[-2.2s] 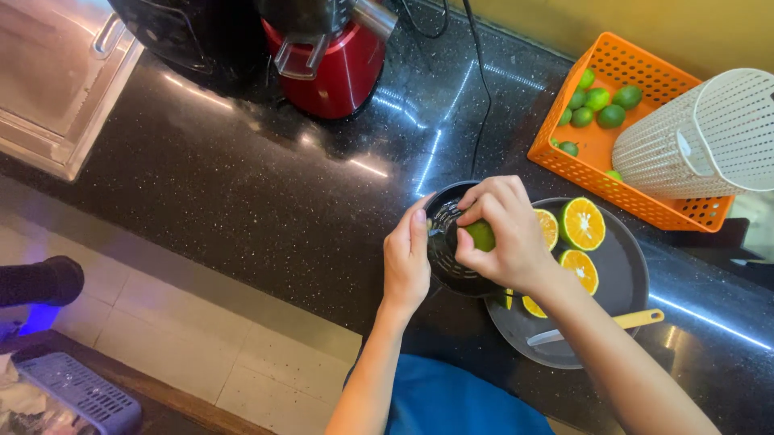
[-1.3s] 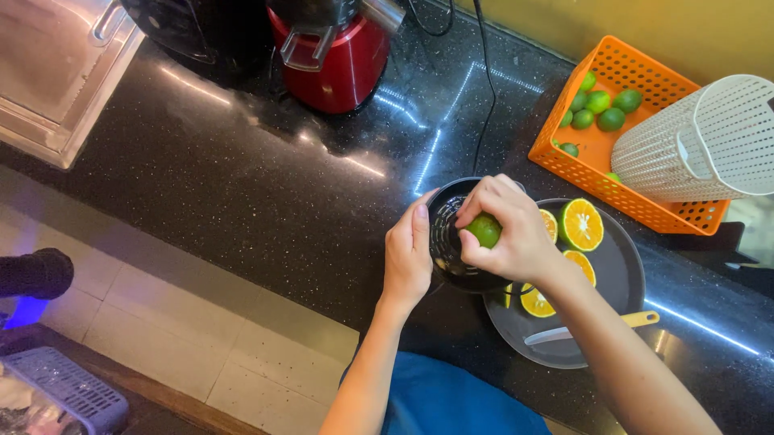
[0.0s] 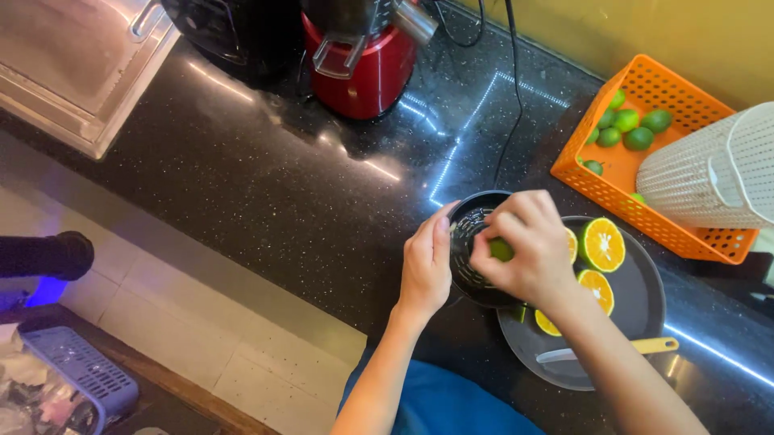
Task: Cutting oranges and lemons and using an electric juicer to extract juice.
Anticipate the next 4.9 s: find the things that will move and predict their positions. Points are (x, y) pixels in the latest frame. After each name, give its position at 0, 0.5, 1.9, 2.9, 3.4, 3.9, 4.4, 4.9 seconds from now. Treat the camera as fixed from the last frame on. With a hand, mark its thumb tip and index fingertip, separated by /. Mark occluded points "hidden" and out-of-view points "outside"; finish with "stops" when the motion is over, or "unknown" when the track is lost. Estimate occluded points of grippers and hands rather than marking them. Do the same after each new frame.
green-skinned orange half: (501, 248) (489, 297) (500, 248) (481, 289) (507, 228) (510, 243) (488, 256) (507, 229)
right hand: (480, 237)/(491, 233) (471, 303)/(484, 295) (470, 257)/(480, 252) (463, 293)/(472, 284) (486, 226)/(500, 226) (459, 302)/(467, 286) (469, 262)/(480, 260) (490, 232)/(494, 226)

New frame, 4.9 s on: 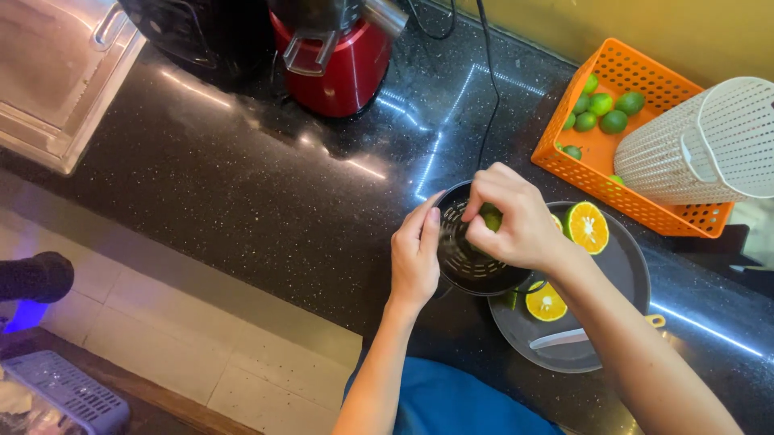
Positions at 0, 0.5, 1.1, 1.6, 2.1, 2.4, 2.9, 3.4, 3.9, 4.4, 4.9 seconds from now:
green-skinned orange half: (491, 217) (469, 282) (476, 224) (471, 261) (467, 245) (466, 232) (465, 238) (480, 205) (471, 268) (492, 215) (672, 263)
left hand: (432, 209)/(441, 193) (426, 207)/(436, 192) (428, 209)/(438, 192) (424, 207)/(434, 191) (430, 208)/(437, 191) (430, 209)/(437, 191) (427, 209)/(434, 191) (427, 210)/(434, 192) (421, 207)/(431, 192) (425, 210)/(433, 192) (442, 244)/(427, 214)
right hand: (475, 222)/(478, 215) (453, 283)/(464, 280) (460, 218)/(468, 218) (456, 248)/(461, 245) (445, 243)/(466, 245) (437, 223)/(464, 214) (453, 229)/(468, 218) (461, 211)/(465, 193) (448, 277)/(459, 273) (470, 219)/(473, 213) (749, 245)/(697, 239)

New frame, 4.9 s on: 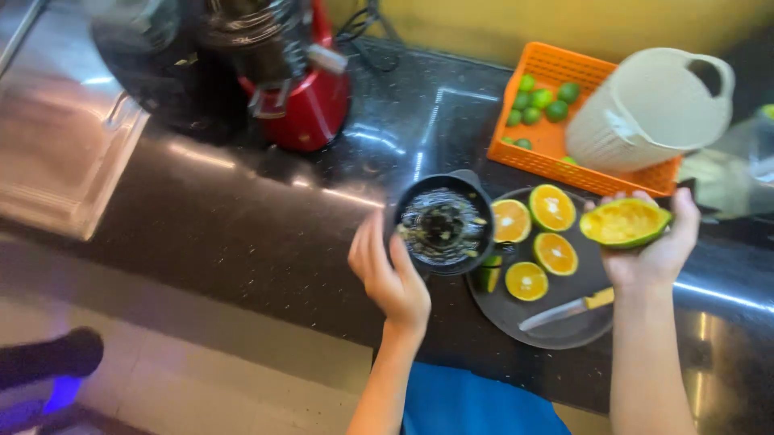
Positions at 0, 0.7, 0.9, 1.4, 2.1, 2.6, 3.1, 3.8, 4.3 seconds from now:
green-skinned orange half: (624, 224) (617, 263) stops
green-skinned orange half: (555, 254) (554, 252) (569, 273) (500, 215) (435, 235) (443, 233) (444, 226) (451, 243) (455, 225)
left hand: (405, 236)/(387, 213) (570, 270)/(532, 227) (591, 294)/(539, 237) (500, 290)/(393, 241) (464, 283)/(388, 212) (460, 275)/(391, 212) (454, 272)/(391, 210) (446, 270)/(393, 209) (455, 272)/(394, 211)
right hand: (687, 195)/(642, 198) (644, 259)/(631, 253) (615, 265)/(594, 264) (503, 227)/(498, 181) (420, 234)/(414, 219) (429, 241)/(427, 225) (430, 234)/(427, 214) (442, 262)/(434, 250) (440, 237)/(437, 227)

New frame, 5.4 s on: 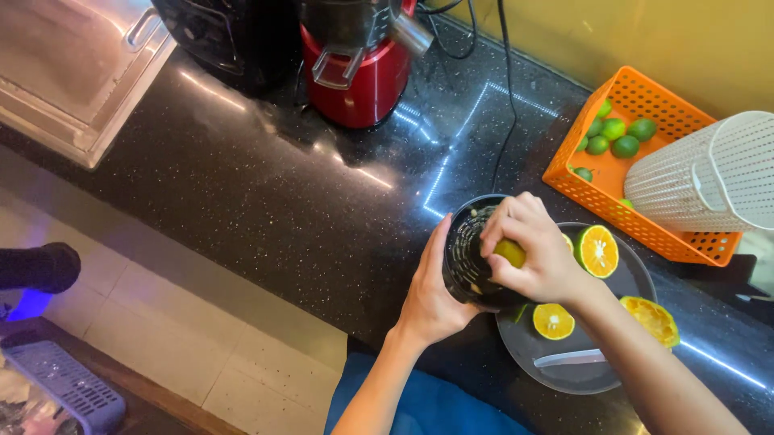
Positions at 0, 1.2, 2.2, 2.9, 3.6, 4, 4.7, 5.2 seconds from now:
green-skinned orange half: (509, 251) (513, 236) (523, 278) (499, 255) (516, 249) (497, 286) (504, 249) (492, 286)
left hand: (496, 302)/(445, 216) (494, 296)/(447, 216) (493, 291)/(445, 216) (490, 293)/(443, 214) (495, 293)/(444, 212) (481, 288)/(445, 212) (492, 289)/(449, 210) (485, 280)/(447, 211)
right hand: (495, 262)/(496, 253) (495, 254)/(503, 246) (500, 286)/(511, 286) (482, 264)/(482, 253) (497, 249)/(482, 240) (482, 292)/(482, 285) (484, 255)/(474, 239) (470, 297)/(474, 286)

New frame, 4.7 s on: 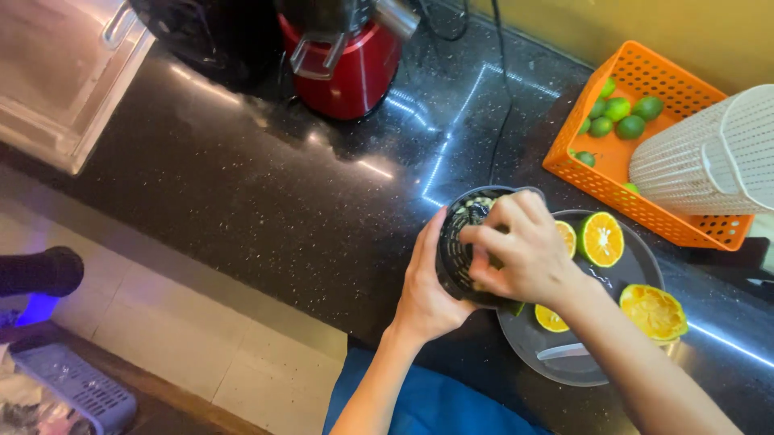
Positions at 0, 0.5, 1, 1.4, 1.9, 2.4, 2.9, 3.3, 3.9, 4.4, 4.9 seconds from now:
green-skinned orange half: (498, 249) (487, 289) (500, 251) (488, 270) (514, 232) (579, 253) (657, 279) (610, 292) (623, 294) stops
green-skinned orange half: (601, 239) (601, 239) (601, 239) (601, 239) (601, 239) (601, 239) (601, 239) (601, 239) (597, 229) (635, 333) (598, 298)
left hand: (489, 287)/(440, 207) (482, 278)/(439, 207) (490, 289)/(441, 207) (483, 278)/(440, 205) (491, 284)/(439, 205) (486, 284)/(441, 206) (500, 297)/(437, 203) (564, 368)/(568, 343) (590, 336)/(595, 295) (630, 385)/(567, 267) (569, 356)/(470, 253)
right hand: (479, 253)/(468, 237) (466, 298)/(469, 286) (479, 249)/(477, 241) (466, 265)/(474, 258) (491, 236)/(491, 230) (471, 261)/(480, 252) (691, 252)/(667, 253) (635, 269)/(635, 268) (567, 254)/(615, 205) (600, 380)/(607, 266) (650, 269)/(595, 225)

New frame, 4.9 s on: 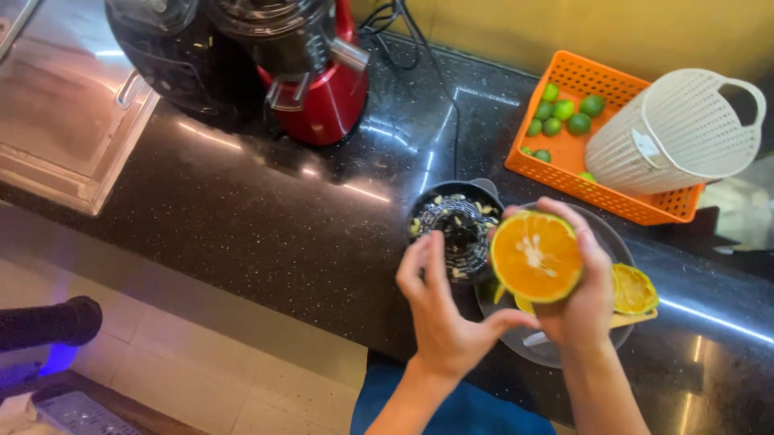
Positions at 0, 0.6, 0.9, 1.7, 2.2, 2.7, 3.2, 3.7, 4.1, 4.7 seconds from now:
green-skinned orange half: (536, 256) (449, 233) (447, 230) (454, 234) (454, 248) (454, 250) (445, 237) (450, 242) (448, 228) (448, 244)
left hand: (533, 322)/(433, 236) (478, 272)/(408, 217) (473, 269)/(409, 218) (472, 272)/(409, 220) (469, 267)/(409, 219) (463, 268)/(412, 221) (469, 266)/(411, 218) (467, 267)/(411, 218) (472, 270)/(412, 216) (462, 268)/(409, 219)
right hand: (584, 231)/(541, 203) (438, 237)/(438, 226) (440, 237)/(441, 225) (445, 243)/(452, 230) (452, 254)/(449, 248) (447, 269)/(447, 260) (444, 253)/(442, 242) (449, 244)/(446, 235) (441, 246)/(447, 230) (441, 249)/(441, 238)

